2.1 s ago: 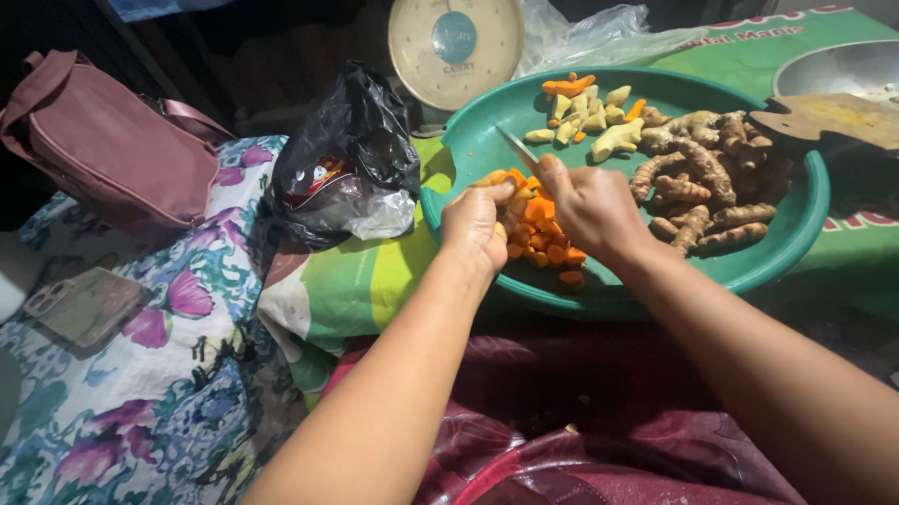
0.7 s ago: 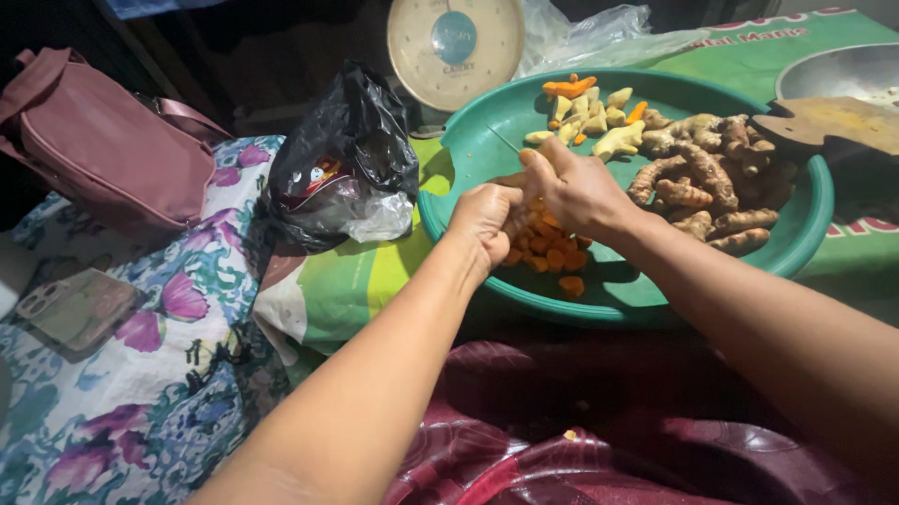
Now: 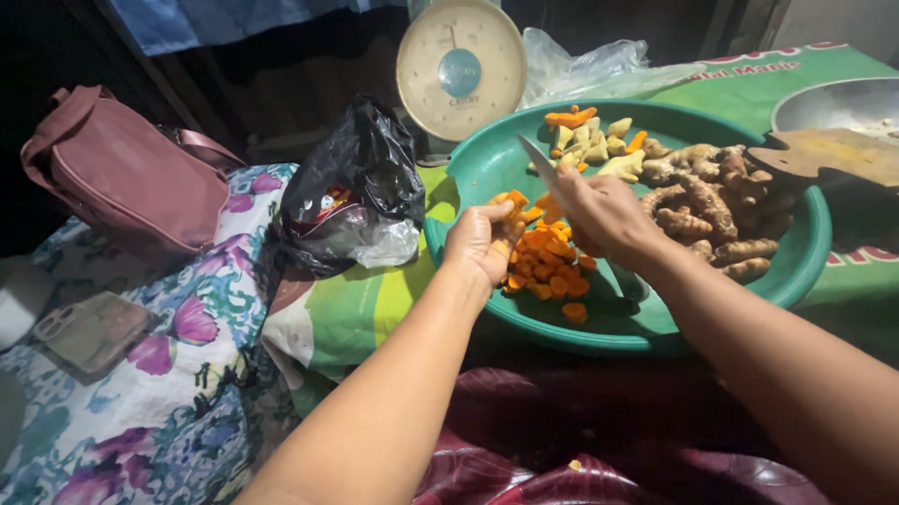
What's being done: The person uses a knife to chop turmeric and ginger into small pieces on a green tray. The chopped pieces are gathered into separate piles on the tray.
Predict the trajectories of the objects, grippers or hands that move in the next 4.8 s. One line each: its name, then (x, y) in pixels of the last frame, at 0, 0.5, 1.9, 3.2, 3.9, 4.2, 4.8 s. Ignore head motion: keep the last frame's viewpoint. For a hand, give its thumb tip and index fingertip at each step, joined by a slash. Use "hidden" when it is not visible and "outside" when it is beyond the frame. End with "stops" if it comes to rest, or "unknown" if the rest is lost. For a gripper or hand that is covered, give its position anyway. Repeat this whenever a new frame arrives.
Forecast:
small steel knife: (559, 182) (529, 188) (561, 196) (523, 193) (523, 182) (522, 180) (547, 187)
short peeled turmeric piece: (511, 202) (516, 201) (538, 212) (515, 209) (515, 215) (520, 215) (529, 216)
left hand: (507, 203)/(507, 195) (508, 205)/(509, 199) (535, 214)/(538, 209) (517, 211)/(519, 202) (520, 221)/(535, 209) (526, 221)/(539, 210) (554, 213)/(552, 219)
right hand: (565, 167)/(566, 214) (539, 191)/(528, 178) (561, 171)/(557, 213) (533, 205)/(530, 190) (533, 189)/(539, 206) (533, 185)/(532, 204) (550, 180)/(556, 219)

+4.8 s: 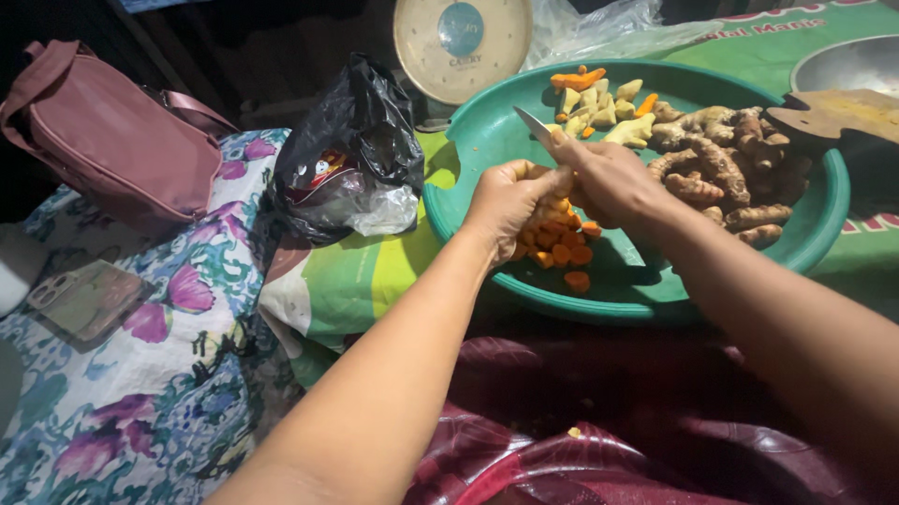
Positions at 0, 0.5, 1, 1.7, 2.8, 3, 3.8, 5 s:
small steel knife: (556, 146) (575, 160) (584, 161) (665, 124) (680, 88) (672, 88) (589, 123) (536, 149)
short peeled turmeric piece: (536, 178) (545, 179) (512, 167) hidden hidden hidden hidden hidden
long peeled turmeric root: (577, 80) (577, 80) (577, 80) (577, 80) (570, 73) (549, 113) (520, 161) (507, 162)
left hand: (563, 175)/(560, 182) (541, 181)/(543, 168) (506, 161)/(515, 161) (573, 132)/(573, 127) (565, 90)/(556, 88) (535, 129)/(534, 123) (521, 174)/(510, 162) (514, 173)/(507, 166)
right hand: (560, 139)/(565, 181) (579, 128)/(575, 182) (572, 130)/(561, 183) (636, 121)/(651, 137) (645, 89)/(642, 85) (635, 92)/(628, 88) (579, 116)/(565, 129) (545, 149)/(540, 177)

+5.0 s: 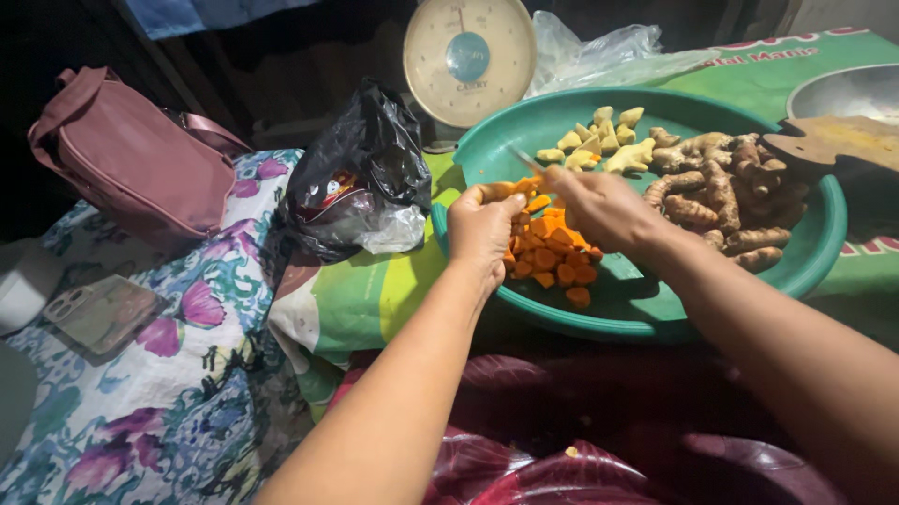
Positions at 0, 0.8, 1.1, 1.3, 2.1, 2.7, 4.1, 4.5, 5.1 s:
small steel knife: (545, 174) (525, 177) (540, 163) (528, 178) (530, 174) (631, 197) (579, 256) (631, 251) (646, 253)
long peeled turmeric root: (517, 188) (518, 194) (516, 189) (511, 193) (517, 193) (518, 187) (527, 185) (530, 183) (537, 183)
left hand: (523, 197)/(515, 190) (538, 214)/(540, 204) (524, 200)/(520, 190) (520, 197)/(514, 191) (532, 208)/(529, 201) (522, 203)/(521, 193) (555, 215)/(553, 219) (535, 197)/(533, 196) (528, 189)/(511, 181)
right hand: (553, 175)/(549, 201) (539, 182)/(543, 201) (552, 168)/(545, 176) (539, 180)/(528, 168) (538, 177)/(548, 192) (607, 144)/(576, 172) (565, 203)/(556, 221) (615, 185)/(600, 207) (654, 190)/(603, 199)

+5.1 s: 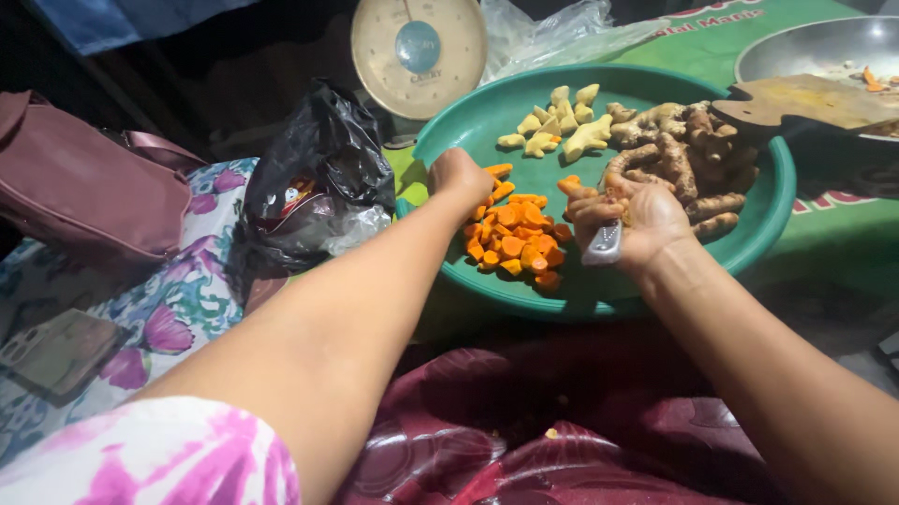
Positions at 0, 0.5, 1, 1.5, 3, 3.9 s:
small steel knife: (605, 231) (601, 218) (581, 153) (492, 163) (487, 177) (508, 170)
long peeled turmeric root: (493, 171) (480, 169) (485, 176) (479, 178) (474, 184) (467, 184)
left hand: (486, 177)/(469, 170) (464, 182)/(474, 180) (487, 182)/(486, 181) (490, 181)/(487, 181) (491, 195)/(484, 186) (472, 192)/(469, 179)
right hand: (607, 167)/(559, 181) (607, 157)/(570, 176) (563, 87)/(544, 110) (501, 169)/(493, 149) (500, 182)/(497, 175) (503, 189)/(507, 174)

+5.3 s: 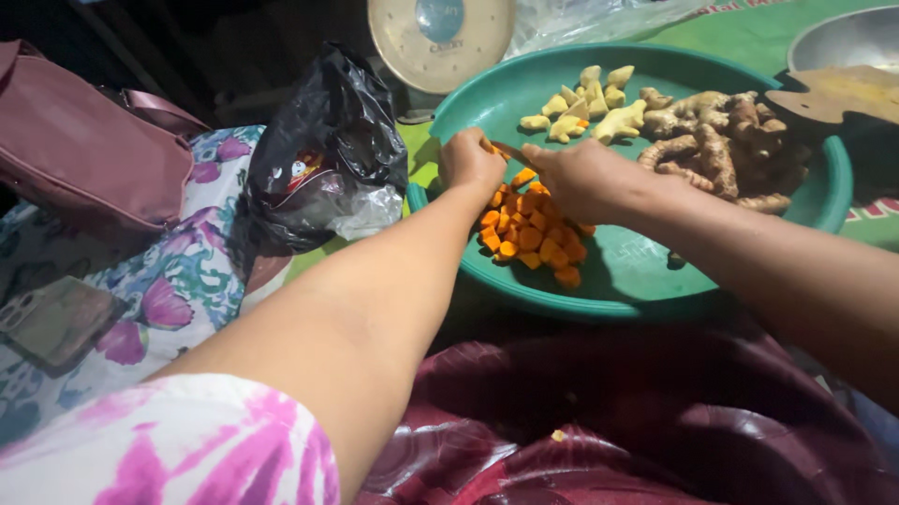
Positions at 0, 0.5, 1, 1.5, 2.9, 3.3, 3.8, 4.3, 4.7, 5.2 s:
small steel knife: (525, 160) (506, 152) (521, 167) (546, 163) (550, 177) (596, 129) (541, 153) (549, 153) (556, 153) (564, 152)
long peeled turmeric root: (494, 150) (491, 148) (495, 150) (497, 151) (486, 147) (499, 148) (504, 143) stops
left hand: (495, 152)/(489, 150) (497, 153)/(487, 153) (493, 156)/(486, 148) (492, 158)/(485, 153) (481, 149)/(471, 140) (496, 157)/(492, 145) (496, 152)/(496, 143) (512, 148)/(517, 133) (532, 153)/(539, 136) (513, 146)/(515, 131)
right hand: (564, 185)/(534, 142) (545, 182)/(511, 145) (545, 182)/(558, 181) (566, 182)/(547, 147) (562, 182)/(549, 172) (589, 105)/(577, 120) (519, 153)/(520, 126) (523, 138)/(530, 122) (530, 124)/(547, 134) (547, 112)/(553, 164)

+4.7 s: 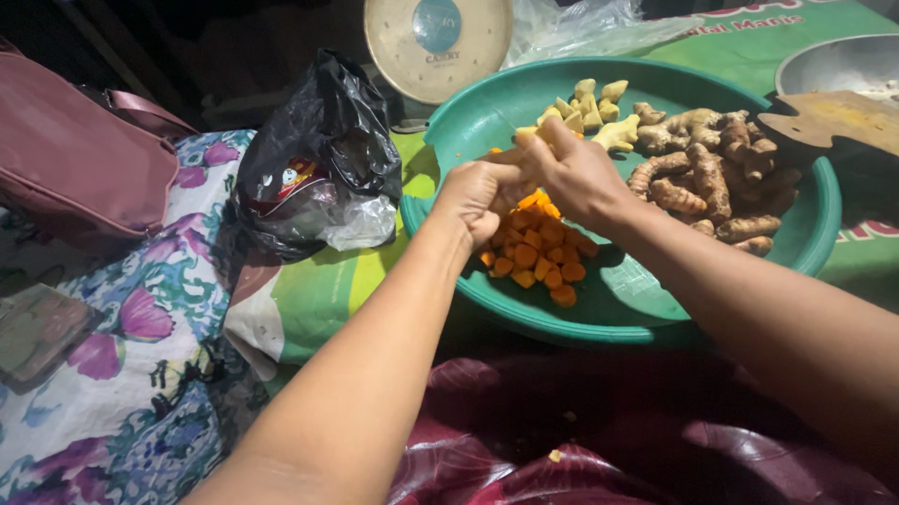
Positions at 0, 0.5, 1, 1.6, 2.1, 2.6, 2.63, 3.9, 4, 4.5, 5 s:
small steel knife: (547, 168) (556, 168) (635, 171) (584, 198) (609, 217) (631, 205) (638, 202) (587, 164) (583, 158) (606, 159) (666, 136)
wooden cutting board: (840, 119) (840, 119) (840, 119) (840, 119) (840, 119) (840, 119) (840, 119) outside outside outside outside
left hand: (522, 167)/(529, 150) (504, 160)/(505, 144) (487, 156)/(488, 133) (520, 179)/(526, 191) (532, 198)/(521, 201) (629, 262)/(603, 253) (642, 264)/(615, 252) (597, 233)/(586, 188) (593, 230)/(583, 182) (609, 216)/(588, 168) (578, 166)/(577, 150)
right hand: (521, 139)/(538, 149) (539, 127)/(544, 180) (597, 169)/(599, 175) (552, 208)/(538, 204) (564, 225)/(554, 224) (629, 241)/(637, 242) (639, 235)/(644, 231) (893, 97)/(854, 109) (896, 110)/(859, 121) (623, 153)/(607, 159) (649, 112)/(651, 127)

